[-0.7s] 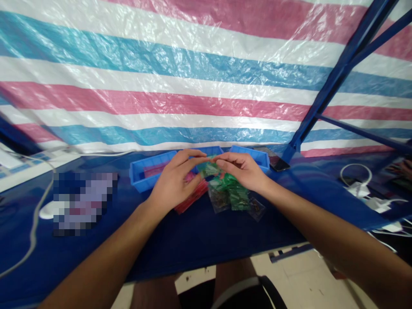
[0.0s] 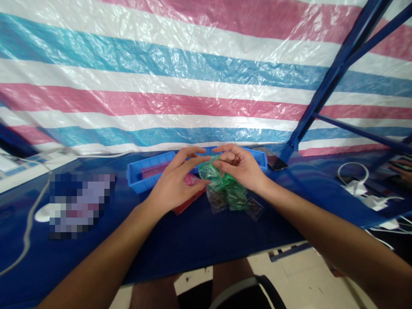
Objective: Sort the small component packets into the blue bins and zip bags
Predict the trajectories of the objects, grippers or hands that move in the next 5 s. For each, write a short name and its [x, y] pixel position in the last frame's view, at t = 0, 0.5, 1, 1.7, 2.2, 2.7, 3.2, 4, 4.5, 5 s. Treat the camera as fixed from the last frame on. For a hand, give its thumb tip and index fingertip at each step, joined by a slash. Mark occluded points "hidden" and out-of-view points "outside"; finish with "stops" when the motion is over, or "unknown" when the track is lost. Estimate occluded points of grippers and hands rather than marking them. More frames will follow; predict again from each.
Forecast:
green component packet: [209, 170] [203, 157] [203, 151] [205, 159] [205, 159] [205, 159] hidden hidden hidden hidden
green component packet: hidden hidden hidden hidden [220, 182] [219, 171] [205, 164] [208, 165] [212, 172] [206, 159]
left hand: [209, 181]/[211, 158] [203, 167]/[201, 155] unknown
right hand: [213, 165]/[214, 156] [215, 164]/[213, 155] [215, 162]/[211, 154] [211, 184]/[222, 187] [212, 185]/[212, 183] [218, 165]/[210, 169] [212, 174]/[204, 168] [212, 171]/[209, 165] [214, 166]/[215, 155] [214, 167]/[213, 159]

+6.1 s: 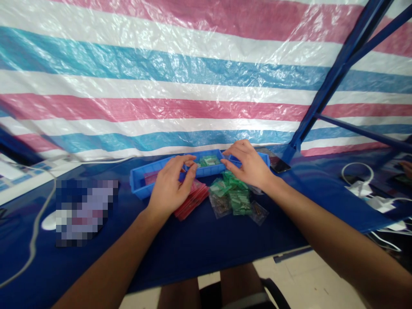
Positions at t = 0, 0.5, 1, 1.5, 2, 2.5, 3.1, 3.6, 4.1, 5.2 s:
green component packet: [230, 179] [233, 176] [226, 175] [210, 167] [213, 167] [209, 168] [213, 168] [215, 171] [208, 162] [209, 161]
left hand: [196, 168]/[196, 160] [199, 169]/[199, 161] [204, 174]/[205, 166] [210, 175]/[206, 158] [215, 184]/[212, 158] [209, 173]/[208, 176] [207, 176]/[212, 171] [213, 183]/[215, 167] [191, 165]/[198, 158] [205, 176]/[210, 175]
right hand: [223, 163]/[222, 159] [228, 183]/[229, 175] [228, 170]/[227, 167] [217, 168]/[218, 159] [214, 174]/[219, 160] [215, 175]/[212, 165] [218, 165]/[216, 163] [217, 168]/[220, 156] [223, 157]/[222, 154] [222, 194]/[224, 197]

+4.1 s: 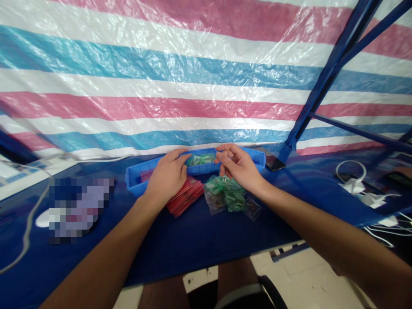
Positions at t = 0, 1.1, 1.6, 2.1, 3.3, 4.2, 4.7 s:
clear component packet: hidden [210, 187] [211, 169] [205, 170] [204, 174] [240, 151] hidden
left hand: [186, 163]/[194, 157] [199, 173]/[204, 172] [208, 176]/[208, 161] [208, 174]/[205, 158] [203, 179]/[204, 153] [199, 173]/[202, 157] [199, 172]/[201, 160]
right hand: [216, 154]/[217, 152] [216, 192]/[218, 194] [213, 161]/[217, 164] [210, 177]/[211, 162] [205, 178]/[206, 168] [236, 149]/[235, 147] [212, 192]/[218, 185]

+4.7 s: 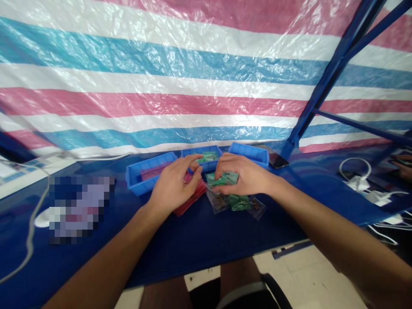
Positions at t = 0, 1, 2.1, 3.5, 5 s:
clear component packet: [213, 182] [210, 167] [208, 167] hidden hidden
left hand: [202, 170]/[204, 157] [209, 173]/[206, 157] [209, 171]/[202, 157] [201, 163]/[199, 154] [211, 175]/[209, 159]
right hand: [215, 190]/[221, 183] [212, 171]/[216, 163] [211, 171]/[214, 162] [221, 167]/[222, 166] [214, 161]/[216, 164]

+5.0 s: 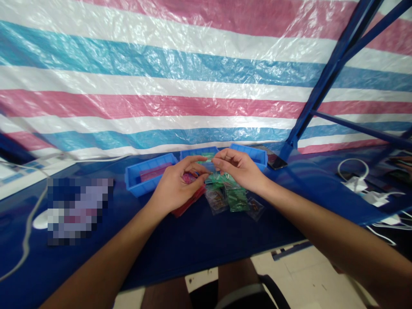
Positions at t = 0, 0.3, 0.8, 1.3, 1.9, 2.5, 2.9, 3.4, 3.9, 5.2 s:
clear component packet: [210, 167] [206, 169] [206, 172] [205, 173] [204, 177] [207, 173] [250, 141] [252, 143] [242, 152] hidden
left hand: [209, 176]/[208, 161] [206, 172]/[202, 157] [206, 178]/[204, 160] [204, 179]/[203, 161] [204, 181]/[207, 164] [205, 175]/[201, 148] [189, 171]/[193, 150] [189, 169]/[192, 159] [193, 171]/[195, 164] [206, 173]/[203, 160]
right hand: [213, 163]/[215, 165] [209, 174]/[210, 169] [209, 176]/[209, 171] [207, 178]/[207, 172] [206, 181]/[207, 178] [211, 175]/[213, 172] [246, 142]/[244, 141] [249, 142]/[244, 140] [242, 150]/[242, 145] [209, 173]/[210, 164]

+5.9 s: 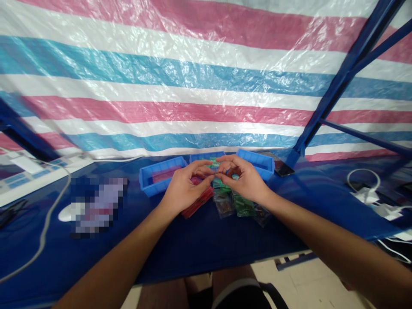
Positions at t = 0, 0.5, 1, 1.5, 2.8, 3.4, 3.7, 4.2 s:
clear component packet: hidden hidden hidden [223, 201] [222, 199] [222, 185] [221, 181] [216, 174]
left hand: [215, 178]/[215, 165] [210, 184]/[214, 166] [208, 173]/[208, 159] [211, 171]/[213, 165] [201, 180]/[212, 171] [218, 182]/[219, 169] [220, 187]/[220, 170] [215, 174]/[213, 161]
right hand: [217, 176]/[216, 163] [214, 184]/[213, 170] [220, 170]/[223, 163] [219, 170]/[220, 162] [218, 206]/[218, 201] [219, 179]/[221, 174] [220, 175]/[221, 173] [220, 181]/[221, 171]

